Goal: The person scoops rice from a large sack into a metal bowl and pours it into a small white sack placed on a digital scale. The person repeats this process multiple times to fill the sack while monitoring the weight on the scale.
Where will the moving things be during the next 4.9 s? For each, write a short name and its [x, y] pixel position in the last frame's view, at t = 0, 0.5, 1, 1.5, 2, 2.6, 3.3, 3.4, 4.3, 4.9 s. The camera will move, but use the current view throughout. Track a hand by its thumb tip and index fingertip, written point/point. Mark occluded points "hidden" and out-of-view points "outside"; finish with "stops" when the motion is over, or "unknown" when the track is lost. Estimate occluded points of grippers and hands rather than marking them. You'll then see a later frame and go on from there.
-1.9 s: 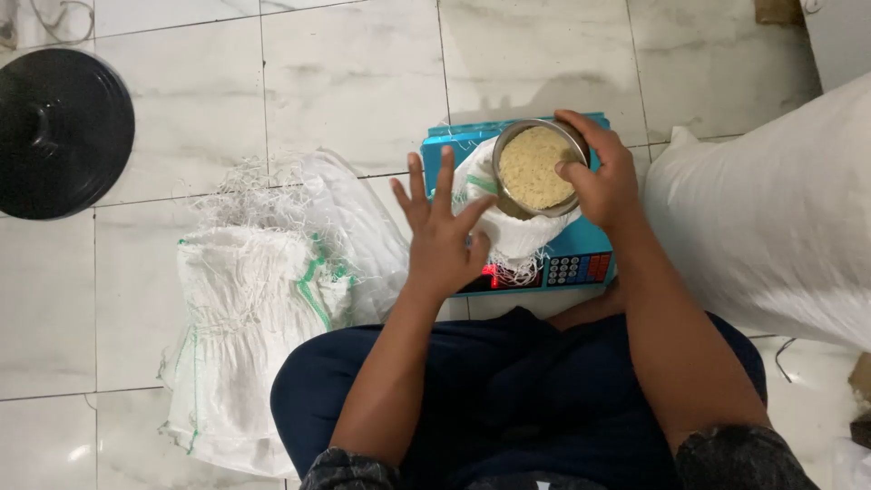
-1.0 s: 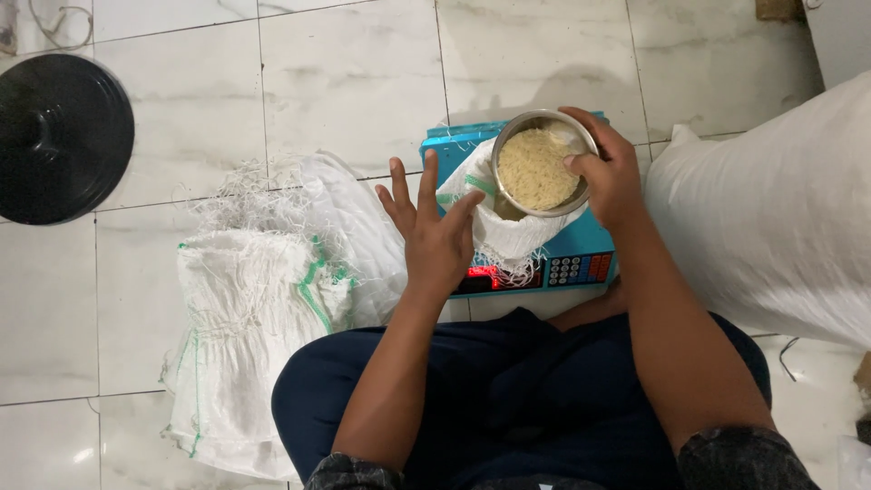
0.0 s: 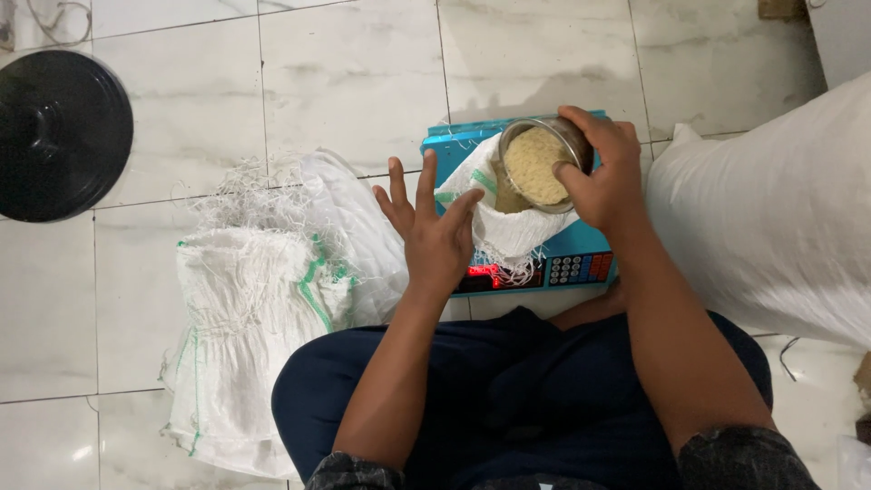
metal bowl: [544, 163] [541, 164] [537, 161] [539, 160] [537, 165] [541, 161] [536, 162] [538, 163] [568, 173] [601, 154]
left hand: [472, 202]/[483, 195] [470, 201]/[483, 193] [520, 227]/[522, 221] [511, 223]/[512, 218] [468, 205]/[482, 200] [473, 203]/[486, 197] [475, 205]/[488, 200] [475, 205]/[488, 200] [488, 175]/[493, 173] [473, 189]/[504, 150]
right hand: [563, 169]/[562, 109] [560, 168]/[560, 107] [554, 169]/[555, 107] [562, 170]/[560, 105] [556, 174]/[554, 113] [564, 170]/[561, 107] [547, 180]/[541, 115] [551, 177]/[543, 114] [611, 156]/[601, 151] [645, 153]/[622, 136]

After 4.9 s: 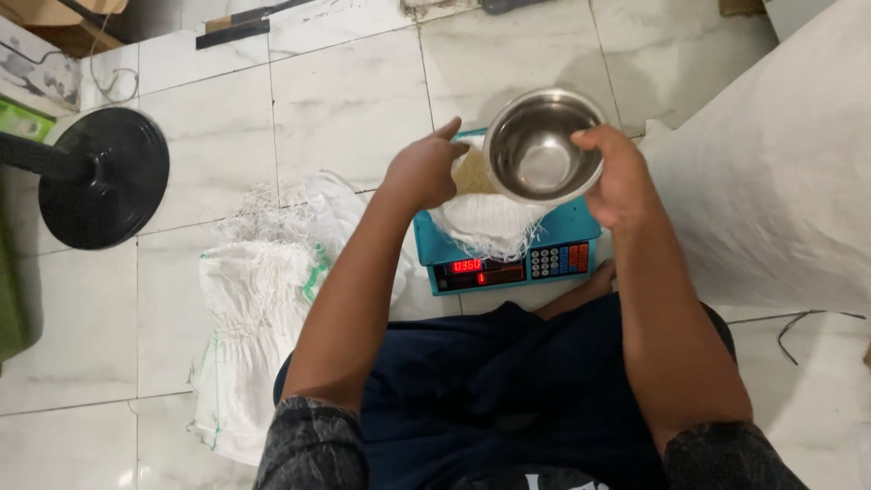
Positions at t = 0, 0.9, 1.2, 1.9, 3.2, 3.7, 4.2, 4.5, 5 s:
metal bowl: [546, 146] outside outside outside [590, 124] [547, 146] [528, 151] [520, 145] [512, 151]
left hand: [440, 187]/[467, 152] [684, 290]/[691, 221] outside outside [446, 206]/[465, 183] [440, 196]/[460, 193] [446, 205]/[462, 204] [433, 201]/[449, 202] [458, 219]/[462, 182]
right hand: [581, 141]/[565, 129] outside outside outside [620, 129]/[612, 96] [573, 145]/[570, 92] [551, 152]/[542, 107] [543, 145]/[536, 101] [536, 152]/[528, 106]

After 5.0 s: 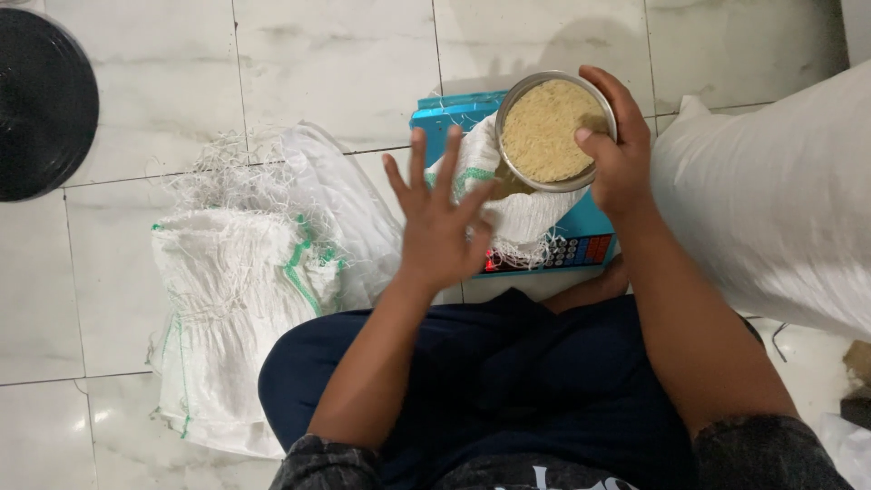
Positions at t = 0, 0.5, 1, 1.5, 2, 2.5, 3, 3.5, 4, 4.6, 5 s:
metal bowl: [555, 131] [552, 135] [539, 146] [546, 142] [552, 135] [545, 141] [555, 132] [546, 143] [551, 139] [551, 139] [560, 132]
left hand: [485, 210]/[502, 172] [511, 213]/[520, 212] [447, 169]/[470, 163] [459, 181]/[483, 191] [453, 184]/[473, 188] [453, 182]/[476, 184] [538, 227]/[517, 187] [520, 221]/[520, 221] [460, 181]/[476, 188] [464, 183]/[476, 192] [467, 196]/[477, 200]
right hand: [586, 136]/[585, 76] [581, 141]/[582, 78] [563, 148]/[559, 90] [569, 143]/[568, 84] [582, 139]/[572, 83] [562, 148]/[565, 85] [582, 136]/[577, 76] [567, 148]/[565, 86] [570, 143]/[573, 82] [568, 148]/[572, 82] [585, 141]/[586, 75]

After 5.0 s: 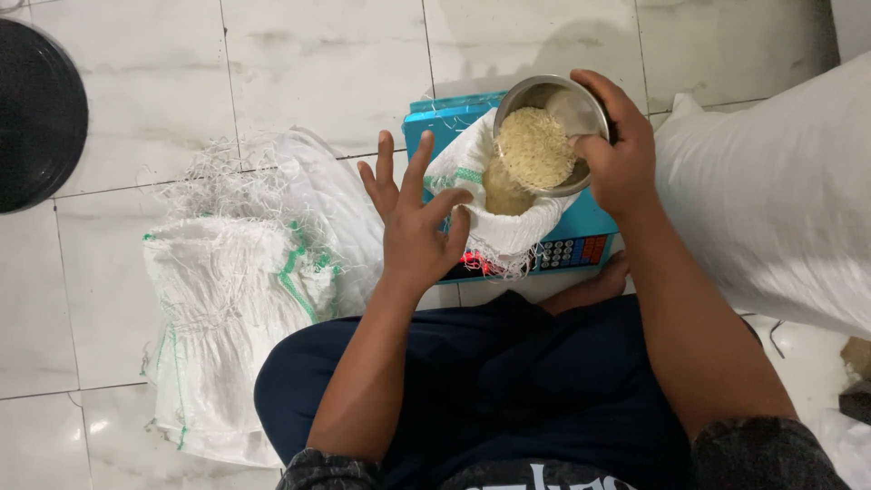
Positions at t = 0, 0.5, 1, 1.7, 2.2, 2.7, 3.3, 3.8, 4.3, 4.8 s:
metal bowl: [551, 135] [554, 138] [551, 140] [545, 137] [551, 131] [564, 151] [608, 126] outside outside outside
small white sack with green stripe: [499, 195] [499, 192] [500, 193] [500, 194] [502, 190] [498, 197] [506, 180] [517, 185] stops
left hand: [459, 201]/[469, 205] [456, 202]/[467, 204] [456, 200]/[469, 199] [458, 199]/[470, 201] [458, 203]/[469, 203] [471, 154]/[456, 143] [468, 137]/[461, 129] [446, 244]/[435, 230] [515, 254]/[508, 215] [509, 255]/[508, 221]
right hand: [577, 144]/[576, 78] [572, 145]/[575, 81] [573, 151]/[570, 84] [555, 168]/[554, 94] [557, 168]/[565, 88] [603, 121]/[590, 127] [653, 118]/[639, 95] outside outside outside

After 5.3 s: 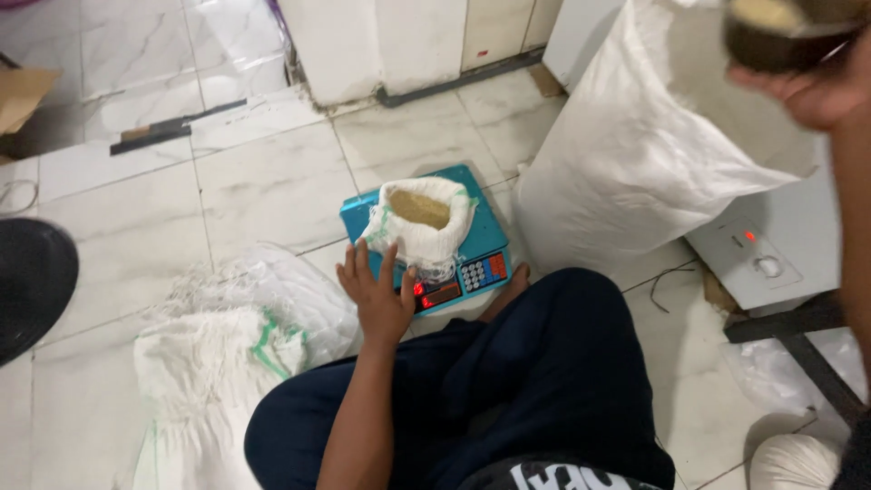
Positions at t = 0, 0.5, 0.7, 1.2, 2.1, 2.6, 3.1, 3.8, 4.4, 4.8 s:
metal bowl: [789, 33] [571, 52] [471, 124] [442, 177] [440, 172] [421, 180] [424, 188] [424, 188] [432, 180] [436, 184]
left hand: [410, 269]/[396, 245] [384, 237]/[390, 212] [394, 239]/[406, 212] [394, 232]/[391, 226] [409, 231]/[417, 232] [415, 237]/[428, 237] [357, 248]/[383, 204] [409, 238]/[421, 235] [396, 238]/[412, 222] [372, 226]/[390, 220]
right hand: [836, 10]/[782, 9] [576, 31]/[545, 15] [499, 106]/[476, 96] [453, 156]/[439, 154] [456, 167]/[439, 142] [432, 175]/[422, 148] [438, 184]/[420, 154] [438, 184]/[421, 152] [447, 177]/[431, 145] [446, 182]/[431, 149]

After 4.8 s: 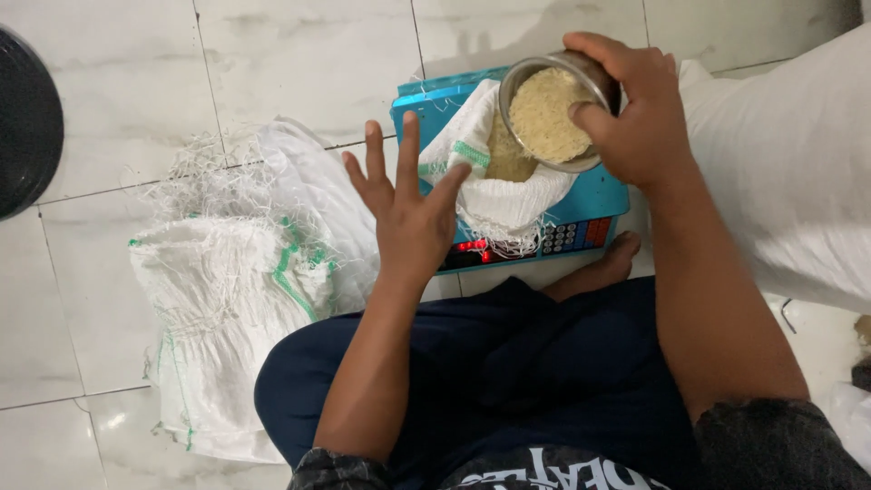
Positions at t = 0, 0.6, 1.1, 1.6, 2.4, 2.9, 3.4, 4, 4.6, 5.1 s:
metal bowl: [558, 110] [556, 104] [558, 102] [563, 97] [557, 86] [593, 89] hidden hidden outside outside
small white sack with green stripe: [501, 169] [501, 168] [500, 167] [500, 168] [502, 162] [503, 169] [522, 165] [511, 165] stops
left hand: [438, 167]/[469, 166] [452, 179]/[477, 173] [457, 176]/[474, 174] [448, 175]/[474, 169] [453, 176]/[474, 170] [451, 183]/[471, 170] [448, 162]/[443, 135] [450, 119]/[447, 81] [415, 195]/[408, 179] [426, 226]/[432, 194]
right hand: [579, 109]/[571, 37] [573, 108]/[571, 36] [568, 111]/[571, 39] [579, 108]/[577, 35] [569, 122]/[576, 34] [617, 115]/[660, 27] unknown

